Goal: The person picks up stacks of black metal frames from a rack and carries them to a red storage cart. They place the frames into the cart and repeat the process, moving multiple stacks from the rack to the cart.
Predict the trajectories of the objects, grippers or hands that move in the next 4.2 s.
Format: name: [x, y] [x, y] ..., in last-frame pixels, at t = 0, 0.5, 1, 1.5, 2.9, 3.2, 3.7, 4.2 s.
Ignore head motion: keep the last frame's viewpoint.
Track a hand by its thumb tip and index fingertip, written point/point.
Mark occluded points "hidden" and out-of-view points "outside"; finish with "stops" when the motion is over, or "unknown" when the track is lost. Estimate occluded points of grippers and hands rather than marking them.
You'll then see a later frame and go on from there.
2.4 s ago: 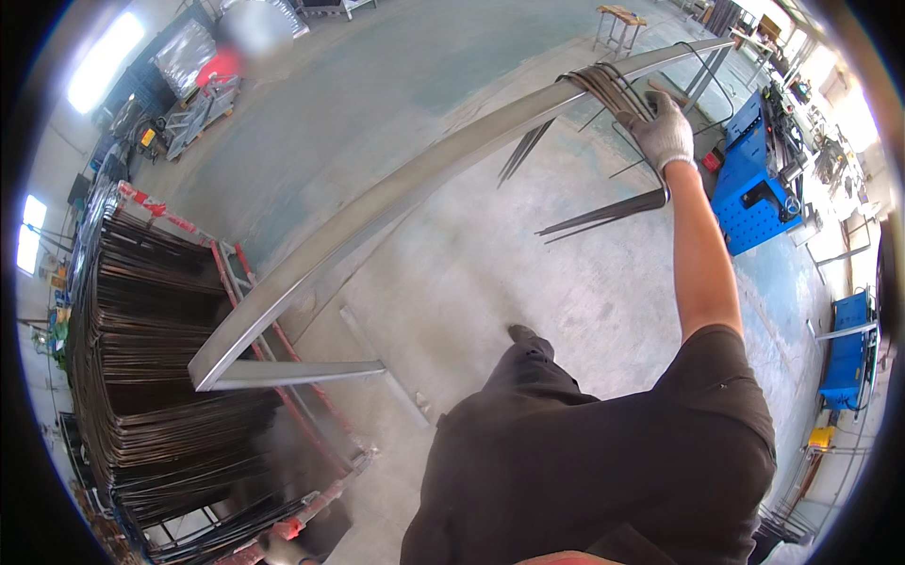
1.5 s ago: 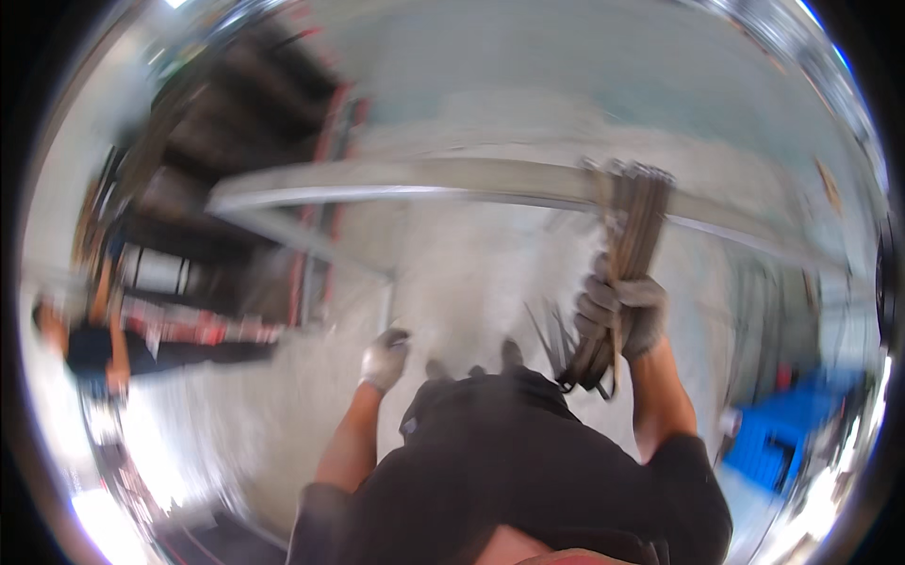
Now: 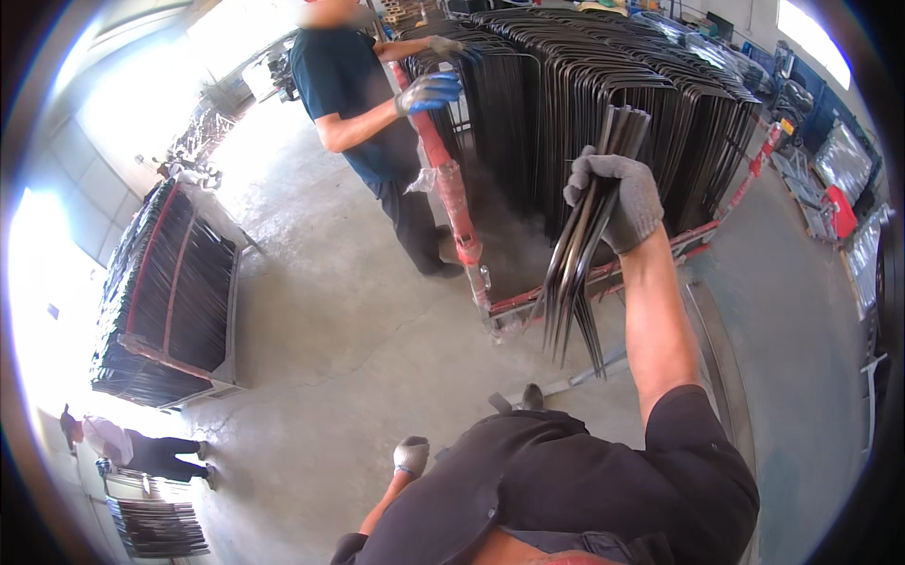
bundle of black metal frames: [594, 212] [524, 186] [518, 144] hidden hidden hidden hidden hidden
left hand: [426, 445]/[427, 440] [436, 430]/[435, 426] [451, 439]/[447, 432] [471, 423]/[477, 418] outside unknown
right hand: [595, 156]/[590, 153] [511, 139]/[502, 137] [498, 94]/[484, 95] [647, 399]/[659, 387] unknown

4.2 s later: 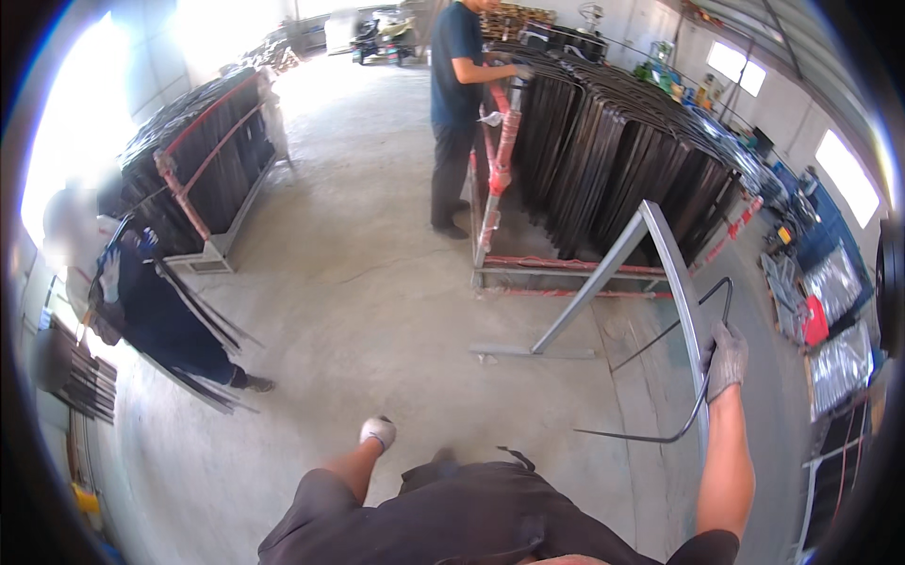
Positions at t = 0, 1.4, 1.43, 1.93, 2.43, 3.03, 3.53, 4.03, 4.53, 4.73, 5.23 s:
single black U-shaped metal frame: [711, 360] [634, 215] [636, 212] [622, 213] [625, 207] [624, 203] [619, 201] [617, 201] stops
left hand: [390, 429]/[389, 427] [433, 419]/[432, 420] [433, 411]/[432, 411] [450, 396]/[449, 396] [452, 396]/[450, 398] [457, 401]/[453, 402] [454, 406]/[450, 402] [454, 406]/[450, 403] [454, 409]/[450, 405] stops
right hand: [716, 318]/[711, 333] [633, 180]/[631, 191] [633, 177]/[631, 189] [627, 187]/[627, 194] [631, 184]/[629, 191] [633, 182]/[629, 188] [628, 182]/[625, 188] stops

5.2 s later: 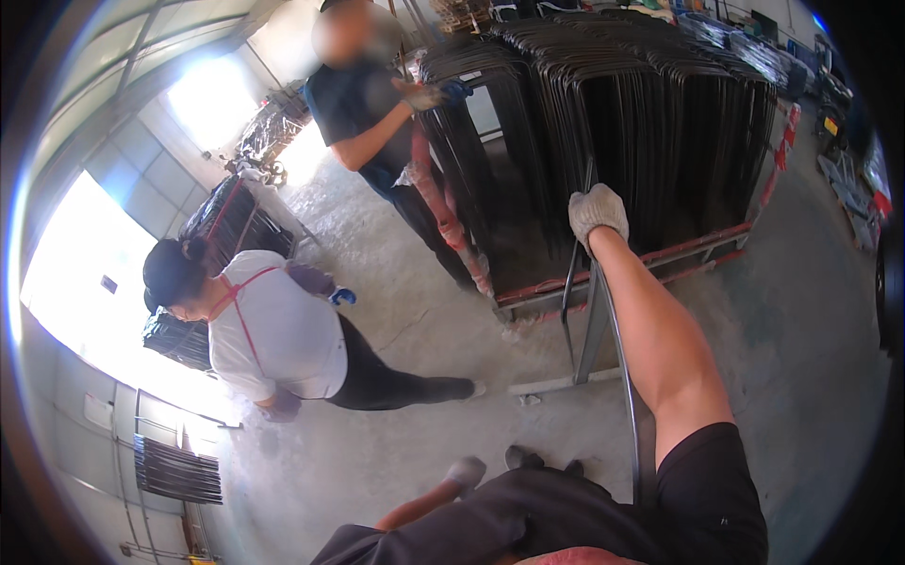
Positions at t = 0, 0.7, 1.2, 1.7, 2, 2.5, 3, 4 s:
single black U-shaped metal frame: [578, 237] [581, 232] [587, 232] [620, 252] [565, 189] [514, 14] [482, 66] [477, 76]
left hand: [473, 486]/[475, 476] [488, 465]/[486, 466] [462, 376]/[465, 372] [437, 161]/[439, 160] [444, 174]/[447, 173] [430, 175]/[430, 172] [427, 175]/[427, 168] [419, 181]/[420, 174]
right hand: [581, 194]/[588, 203] [580, 193]/[590, 199] [580, 194]/[593, 202] [603, 208]/[615, 221] [548, 161]/[555, 176] outside/[484, 3] [483, 36]/[483, 42] [478, 67]/[482, 69]

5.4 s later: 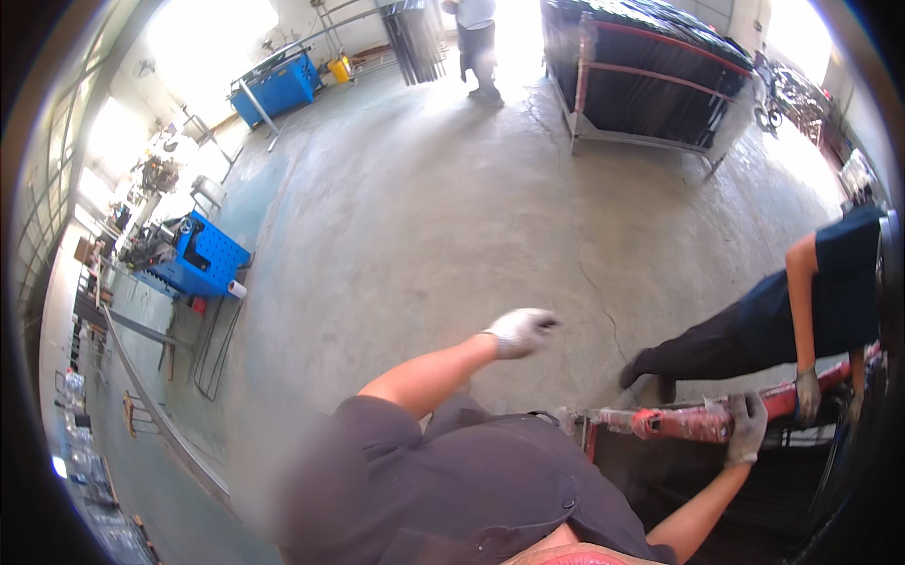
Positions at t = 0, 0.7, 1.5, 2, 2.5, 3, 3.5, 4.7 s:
left hand: [547, 338]/[556, 325] [407, 300]/[409, 302] [361, 167]/[364, 170] [362, 82]/[363, 85] [380, 27]/[381, 27] [402, 6]/[401, 4] [417, 4]/[416, 3] [424, 1]/[425, 3]
right hand: [737, 395]/[733, 405] [605, 221]/[612, 228] [434, 114]/[442, 117] [404, 78]/[409, 81] [416, 28]/[419, 29] [436, 4]/[443, 11] [418, 12]/[418, 13] [430, 4]/[428, 5]

